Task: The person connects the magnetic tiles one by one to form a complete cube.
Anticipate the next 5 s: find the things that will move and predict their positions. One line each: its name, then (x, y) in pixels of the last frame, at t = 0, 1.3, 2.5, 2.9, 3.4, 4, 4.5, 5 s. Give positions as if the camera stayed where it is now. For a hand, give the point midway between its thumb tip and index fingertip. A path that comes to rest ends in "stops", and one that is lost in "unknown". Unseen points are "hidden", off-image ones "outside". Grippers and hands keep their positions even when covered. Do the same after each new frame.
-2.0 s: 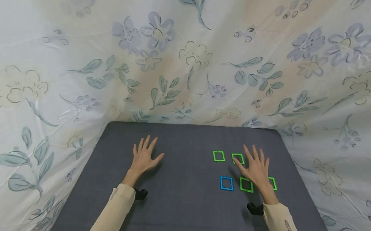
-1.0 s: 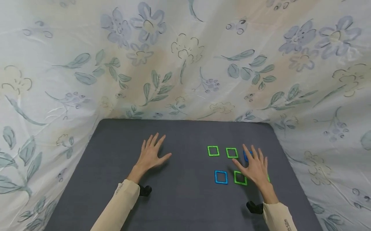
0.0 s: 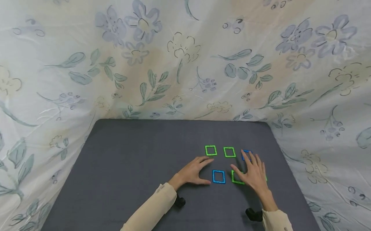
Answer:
blue square magnetic tile: (219, 176) (185, 167) (170, 159) stops
green square magnetic tile: (238, 177) (238, 177) (238, 177) (238, 176) (235, 175) (206, 163) (189, 154) (181, 156)
left hand: (213, 171) (186, 163) (169, 155) stops

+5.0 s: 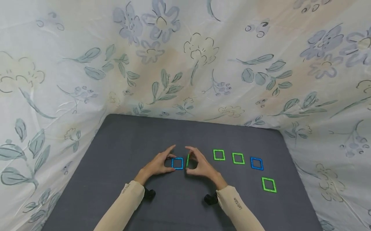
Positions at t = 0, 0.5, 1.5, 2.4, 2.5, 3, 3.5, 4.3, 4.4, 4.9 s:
blue square magnetic tile: (177, 164) (179, 166) (179, 166) (182, 175) stops
green square magnetic tile: (188, 160) (185, 163) (185, 164) (186, 168) stops
left hand: (176, 158) (178, 160) (184, 164) (184, 169) stops
right hand: (187, 159) (185, 162) (186, 162) (193, 166) (198, 165) (222, 162) (222, 157) (215, 156) (214, 156) (212, 158)

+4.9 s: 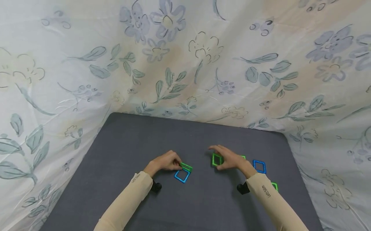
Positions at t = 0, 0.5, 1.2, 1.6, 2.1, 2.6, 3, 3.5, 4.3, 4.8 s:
green square magnetic tile: (217, 160) (215, 164) (207, 168) (200, 170) (196, 170) (192, 170) stops
left hand: (183, 169) (183, 169) (182, 168) (182, 168) (182, 169) (182, 169) (182, 169) (182, 170) (182, 167) (193, 165)
right hand: (214, 158) (212, 162) (205, 166) (199, 168) (196, 170) stops

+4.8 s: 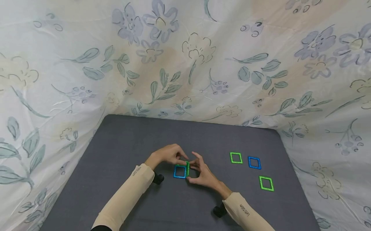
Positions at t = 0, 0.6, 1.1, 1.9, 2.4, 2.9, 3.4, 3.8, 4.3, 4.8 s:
blue square magnetic tile: (180, 172) (180, 172) (179, 173) (175, 175) (175, 175) (173, 176) (174, 176) (173, 176) (175, 172) (176, 174)
green square magnetic tile: (181, 164) (181, 165) (178, 166) (172, 168) stops
green square magnetic tile: (188, 169) (187, 170) (186, 170) (182, 168) (181, 168) (179, 169) (180, 169) (179, 169) (180, 164) (179, 165)
green square magnetic tile: (267, 184) (267, 184) (267, 184) (267, 184) (267, 184) (263, 185) (247, 180) (222, 177) (206, 175) (188, 174)
left hand: (189, 163) (190, 165) (187, 165) (179, 164) (178, 164) (176, 166) (177, 165) (176, 165) stops
right hand: (191, 166) (191, 165) (192, 169) (254, 177) (260, 184) (259, 184) (243, 178) (222, 176) (206, 174) (189, 173)

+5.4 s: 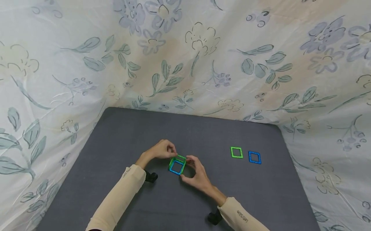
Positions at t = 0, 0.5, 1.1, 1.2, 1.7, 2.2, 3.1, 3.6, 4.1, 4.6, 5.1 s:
green square magnetic tile: (172, 163) (174, 161) (174, 162) (174, 162) (173, 163) (171, 169) (172, 173) (175, 174) stops
green square magnetic tile: (180, 159) (182, 157) (181, 158) (182, 158) (180, 158) (176, 161) (172, 163) (172, 164) stops
green square magnetic tile: (183, 167) (186, 165) (186, 165) (186, 166) (185, 165) (184, 165) (181, 163) (181, 161) (180, 160) stops
left hand: (177, 156) (179, 155) (179, 156) (179, 156) (178, 156) (178, 159) (176, 166) stops
right hand: (185, 167) (188, 164) (186, 165) (186, 165) (186, 164) (188, 161) (199, 158) (234, 149) (239, 149) (235, 149) (234, 154)

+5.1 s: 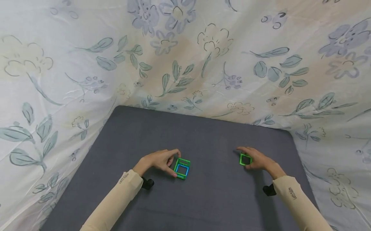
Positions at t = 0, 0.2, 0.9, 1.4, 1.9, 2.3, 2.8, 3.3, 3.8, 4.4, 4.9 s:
green square magnetic tile: (245, 160) (244, 160) (241, 157) (229, 160) (212, 164) (199, 168) (193, 168) stops
right hand: (242, 158) (242, 159) (240, 156) (229, 159) (212, 165) (200, 169) (195, 169) (193, 168) (192, 167) (189, 172) (190, 172)

